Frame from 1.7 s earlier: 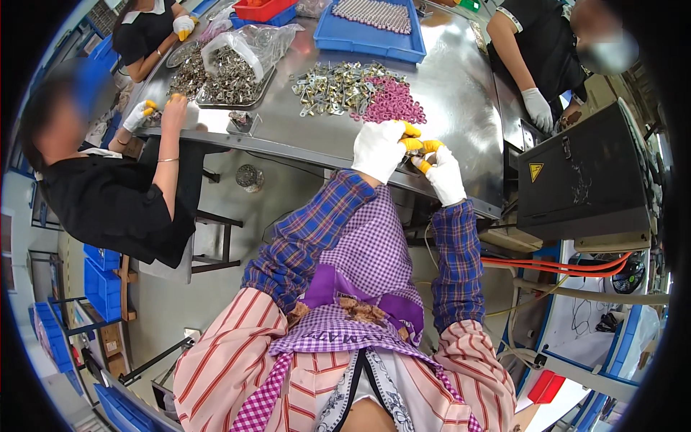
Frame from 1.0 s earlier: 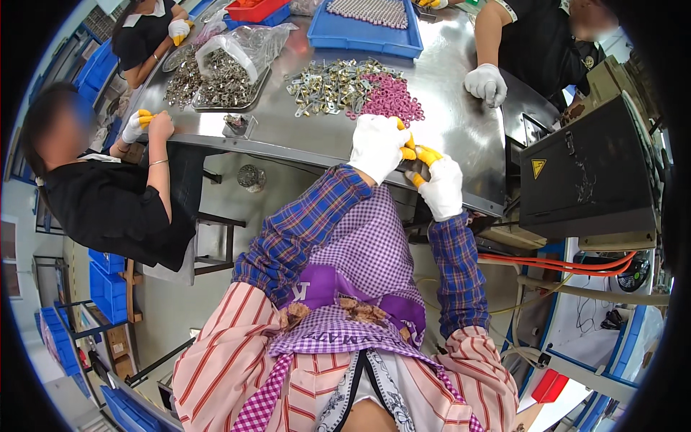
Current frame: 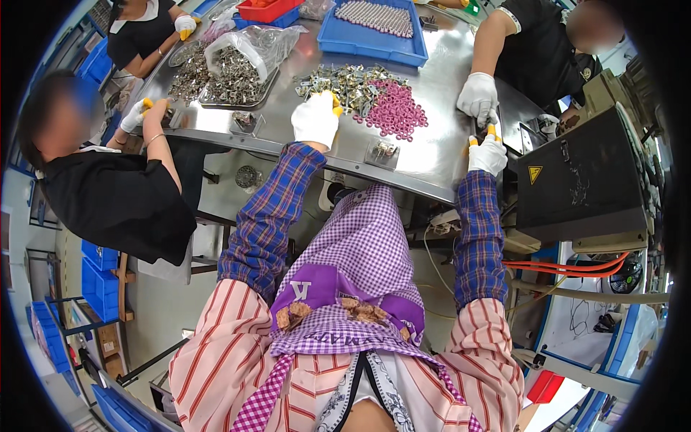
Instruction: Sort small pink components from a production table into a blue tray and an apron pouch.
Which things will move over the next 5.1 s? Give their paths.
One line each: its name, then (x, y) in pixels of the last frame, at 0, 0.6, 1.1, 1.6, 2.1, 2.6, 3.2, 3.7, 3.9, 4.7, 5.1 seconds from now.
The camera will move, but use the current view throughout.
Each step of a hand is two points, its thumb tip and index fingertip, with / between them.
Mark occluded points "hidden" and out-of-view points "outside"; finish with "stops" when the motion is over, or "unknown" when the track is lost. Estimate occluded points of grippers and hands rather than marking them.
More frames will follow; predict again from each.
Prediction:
square metal assembly jig: (382, 152) (382, 152) (382, 152) (403, 152) (445, 155) (473, 131) (473, 130) (476, 132) (476, 133) hidden hidden
square metal assembly jig: hidden hidden (278, 128) (278, 128) (287, 129) (298, 132) (371, 146) stops
left hand: (337, 112)/(330, 107) (357, 145)/(352, 137) (376, 147)/(373, 138) (391, 151)/(387, 143) (303, 108)/(285, 96) (284, 112)/(277, 114) (325, 118)/(319, 108) (316, 113)/(313, 108) stops
right hand: (473, 135)/(487, 136) (415, 143)/(422, 137) (405, 159)/(405, 148) (398, 169)/(403, 149) (436, 167)/(446, 149) (466, 140)/(478, 133) (467, 139)/(479, 135) (467, 139)/(480, 135) (467, 139)/(481, 135) (415, 134)/(420, 129) (407, 160)/(408, 150)

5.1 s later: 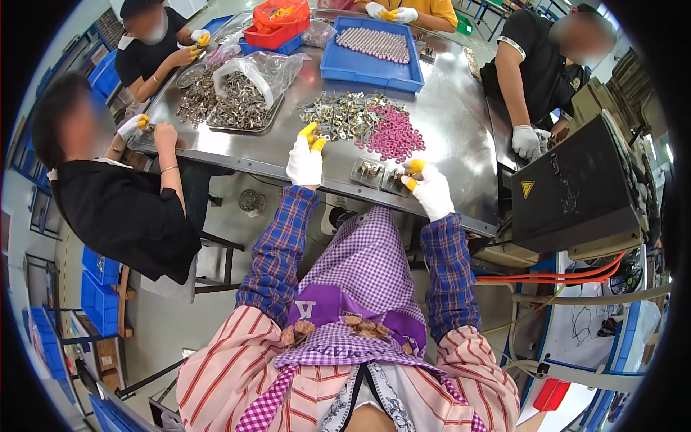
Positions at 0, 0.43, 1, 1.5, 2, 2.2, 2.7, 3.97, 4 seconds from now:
square metal assembly jig: (396, 180) (394, 181) (401, 183) (418, 183) (473, 154) (473, 153) hidden hidden hidden
square metal assembly jig: (367, 173) (367, 173) (367, 173) (367, 173) (367, 173) (367, 173) (367, 173) (436, 185) (438, 186)
left hand: (321, 143)/(317, 133) (384, 162)/(383, 155) (392, 173)/(387, 162) (361, 155)/(362, 141) (346, 150)/(339, 140) (341, 145)/(334, 133) (332, 143)/(327, 136) (372, 167)/(373, 161) (372, 166)/(373, 160)
right hand: (407, 184)/(408, 175) (403, 184)/(404, 175) (400, 188)/(405, 174) (420, 198)/(426, 176) (467, 160)/(478, 152) (469, 160)/(482, 154) (428, 154)/(431, 152) (387, 186)/(391, 170) (387, 187)/(392, 170)

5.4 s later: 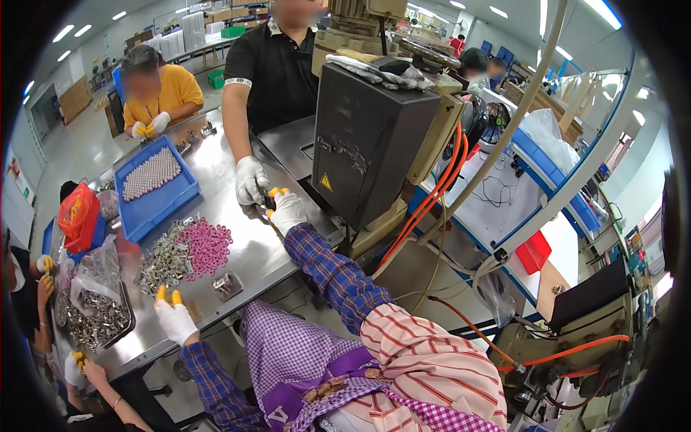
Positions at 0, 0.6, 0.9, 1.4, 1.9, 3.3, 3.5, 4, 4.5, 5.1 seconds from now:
square metal assembly jig: (227, 285) (227, 285) (227, 285) (227, 285) (227, 285) (240, 280) (237, 281) (270, 202) (269, 200) hidden
square metal assembly jig: hidden hidden hidden (152, 331) (152, 331) (152, 331) (152, 331) (152, 331) (206, 297) (245, 270)
left hand: (176, 295)/(169, 288) (168, 297)/(163, 294) (171, 294)/(164, 292) (213, 281)/(206, 281) (206, 298)/(198, 293) (219, 277)/(214, 273) (219, 279)/(213, 271) (128, 330)/(122, 340) (176, 295)/(176, 293) (192, 289)/(189, 288)
right hand: (273, 214)/(280, 199) (268, 207)/(280, 185) (267, 248)/(267, 239) (246, 245)/(245, 235) (252, 245)/(252, 240) (246, 282)/(235, 266) (245, 285)/(233, 269) (280, 209)/(285, 194) (276, 203)/(285, 190) (243, 229)/(247, 219)

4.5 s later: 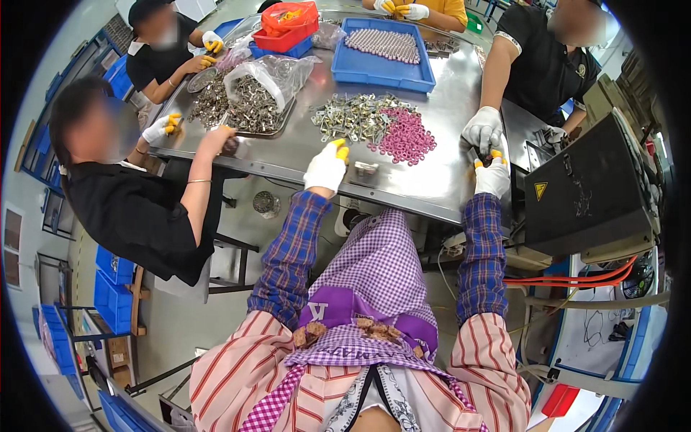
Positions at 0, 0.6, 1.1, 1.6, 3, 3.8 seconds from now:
square metal assembly jig: (364, 173) (414, 184) (414, 184) (414, 186) (483, 152) (481, 153)
square metal assembly jig: hidden (297, 158) (297, 158) (297, 158) (346, 170) (410, 189)
left hand: (339, 149)/(338, 147) (361, 157)/(359, 154) (370, 171)/(364, 164) (400, 168)/(397, 165) (327, 144)/(322, 143) (387, 170)/(383, 163)
right hand: (479, 161)/(493, 159) (442, 154)/(450, 150) (430, 167)/(434, 160) (418, 187)/(420, 176) (480, 159)/(493, 156) (478, 158)/(491, 155)

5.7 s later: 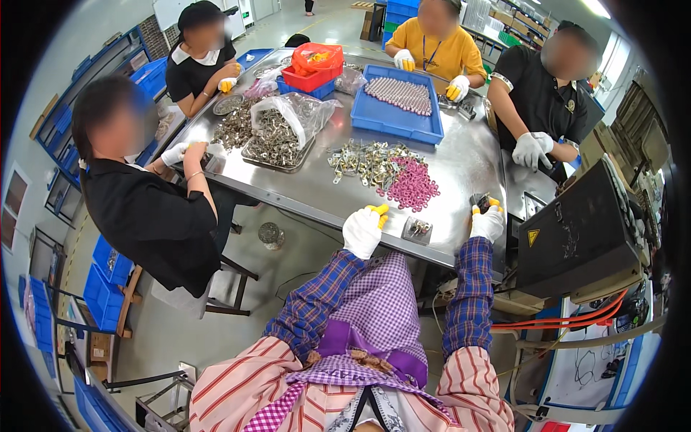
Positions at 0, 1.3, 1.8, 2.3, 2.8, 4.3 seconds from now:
square metal assembly jig: (418, 230) (418, 230) (418, 230) (418, 230) (418, 230) (479, 203)
left hand: (381, 216)/(381, 207) (403, 377)/(455, 359) (429, 415)/(484, 410) (378, 214)/(375, 204) (373, 214)/(370, 205) (301, 163)/(290, 161)
right hand: (478, 208)/(490, 205) (478, 205)/(492, 204) (494, 204)/(509, 201) (432, 206)/(440, 201) (427, 233)/(430, 223) (477, 208)/(489, 203)

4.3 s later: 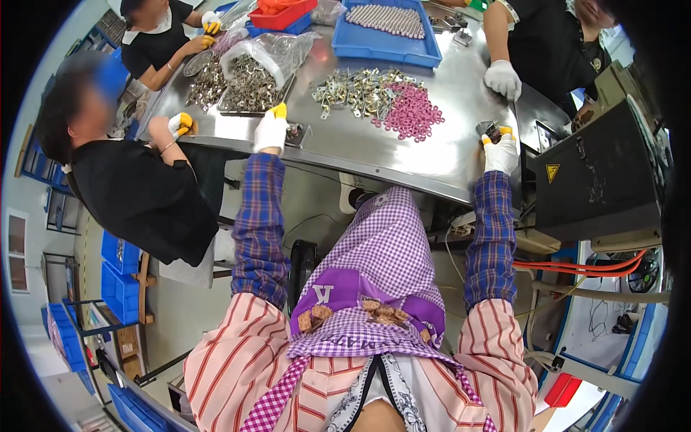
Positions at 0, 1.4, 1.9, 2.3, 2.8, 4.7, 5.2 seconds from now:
square metal assembly jig: (294, 135) (415, 159) (415, 159) (419, 161) (426, 163) hidden hidden
left hand: (283, 104)/(271, 105) (368, 151)/(361, 145) (370, 150)/(364, 144) (409, 153)/(405, 148) (408, 152)/(401, 144) (360, 116)/(357, 111) (363, 117)/(360, 110)
right hand: (487, 136)/(499, 131) (448, 132)/(449, 127) (424, 163)/(426, 155) (422, 162)/(422, 149) (434, 173)/(435, 152) (419, 135)/(418, 128) (447, 144)/(452, 136)

